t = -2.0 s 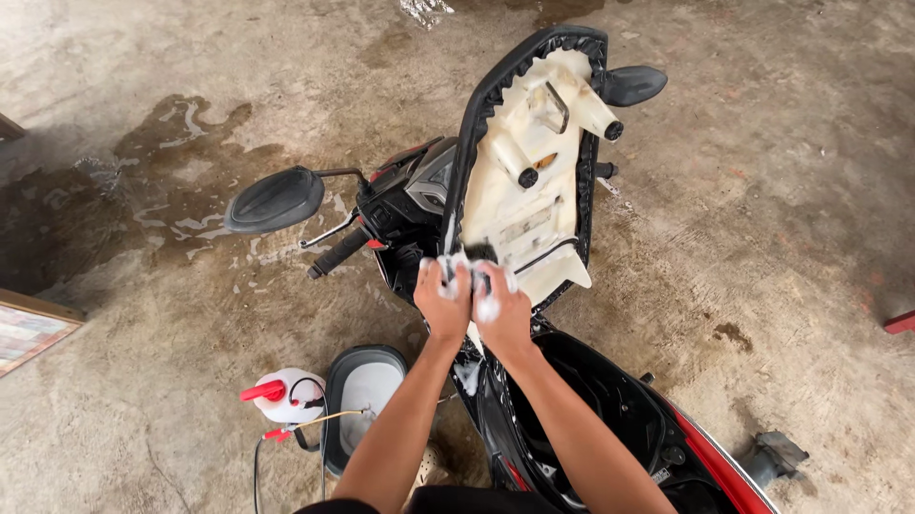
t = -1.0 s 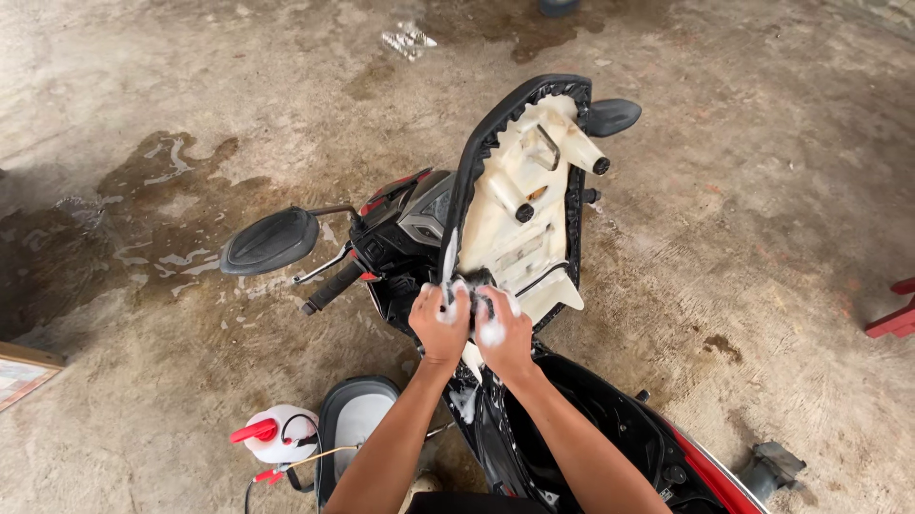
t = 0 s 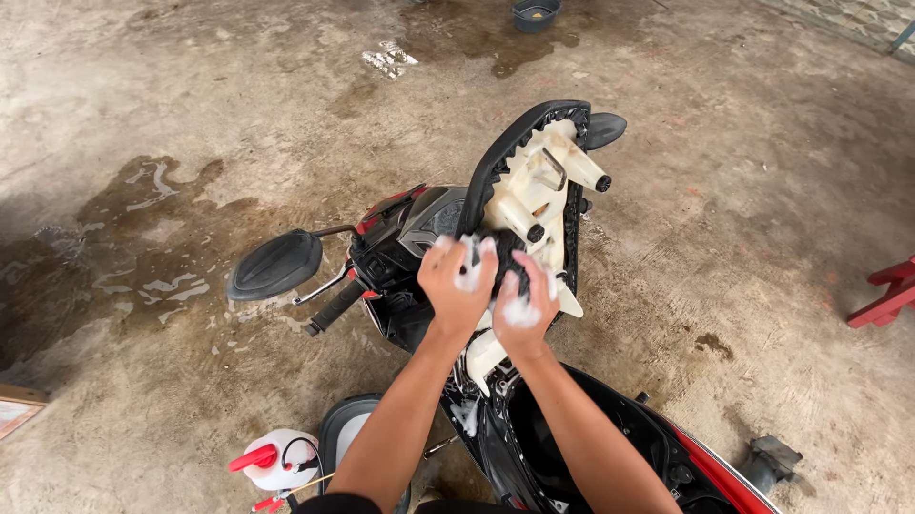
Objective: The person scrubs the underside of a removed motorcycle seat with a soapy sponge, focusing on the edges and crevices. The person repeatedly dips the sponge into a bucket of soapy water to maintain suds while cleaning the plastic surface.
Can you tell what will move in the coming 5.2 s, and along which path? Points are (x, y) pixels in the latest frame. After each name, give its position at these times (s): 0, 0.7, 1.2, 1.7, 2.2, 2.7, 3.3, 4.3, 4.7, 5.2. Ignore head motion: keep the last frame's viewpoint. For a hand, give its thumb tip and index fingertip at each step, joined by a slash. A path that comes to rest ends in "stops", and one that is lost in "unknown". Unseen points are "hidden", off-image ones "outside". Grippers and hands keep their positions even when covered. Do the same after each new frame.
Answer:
black soapy sponge: (499, 263) (486, 271) (469, 315) (485, 321) (501, 287) (576, 132) (505, 203) (544, 148) (607, 160) (574, 156)
left hand: (487, 247)/(473, 259) (477, 258)/(463, 275) (463, 322)/(447, 325) (466, 298)/(456, 306) (468, 216)/(457, 174) (485, 210)/(487, 165) (455, 209)/(480, 154) (512, 155)/(508, 119) (536, 163)/(533, 127) (514, 163)/(521, 119)
right hand: (512, 274)/(518, 257) (500, 281)/(503, 263) (472, 336)/(480, 320) (477, 344)/(493, 303) (487, 298)/(512, 272) (563, 138)/(598, 125) (494, 204)/(521, 183) (544, 144)/(567, 108) (591, 157)/(617, 121) (562, 154)/(581, 122)

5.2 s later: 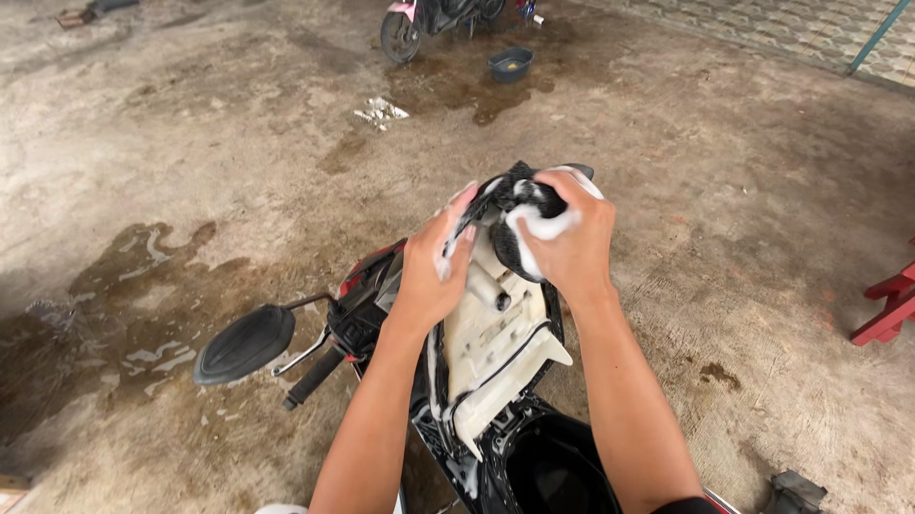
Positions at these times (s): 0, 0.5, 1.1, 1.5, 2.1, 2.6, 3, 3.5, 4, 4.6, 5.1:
black soapy sponge: (532, 217) (525, 212) (580, 213) (558, 247) (553, 299) (543, 278) (545, 301) (542, 271) (555, 305) (552, 302) (566, 316)
left hand: (470, 230)/(471, 186) (469, 229)/(470, 186) (464, 255)/(449, 211) (459, 245)/(445, 202) (443, 299)/(423, 269) (436, 308)/(415, 278) (426, 337)/(406, 313) (428, 342)/(404, 323) (469, 361)/(444, 347) (515, 334)/(521, 310) (515, 322)/(521, 307)
right hand: (520, 216)/(535, 183) (520, 235)/(511, 210) (581, 193)/(572, 182) (566, 233)/(570, 209) (556, 286)/(563, 271) (549, 260)/(562, 245) (548, 300)/(560, 283) (544, 254)/(558, 247) (548, 295)/(581, 284) (549, 312)/(565, 288) (563, 318)/(569, 297)

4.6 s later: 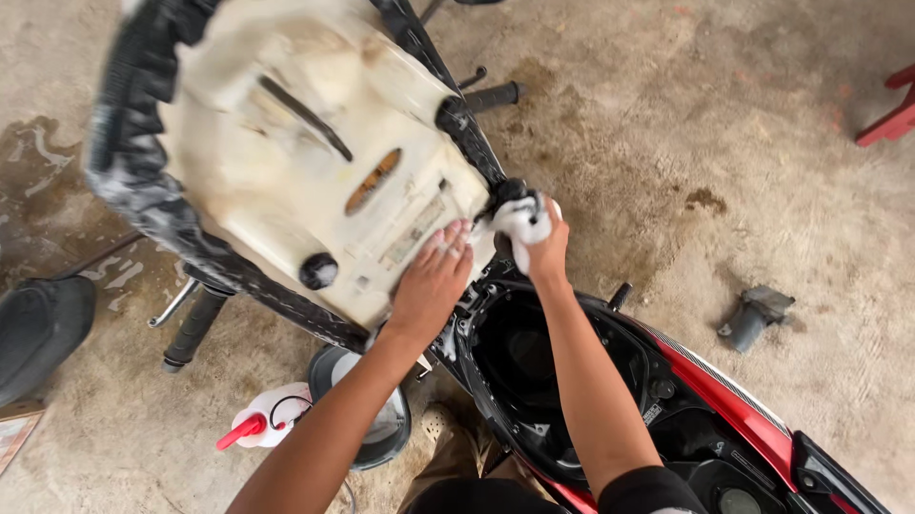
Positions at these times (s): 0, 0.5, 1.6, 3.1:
black soapy sponge: (516, 216) (538, 225) (538, 222) (501, 286)
left hand: (461, 276)/(469, 245) (460, 263)/(467, 242) (465, 260)/(470, 243) (472, 256)/(473, 244)
right hand: (514, 229)/(533, 196) (533, 228)/(541, 200) (544, 212)/(548, 198) (504, 271)/(506, 266)

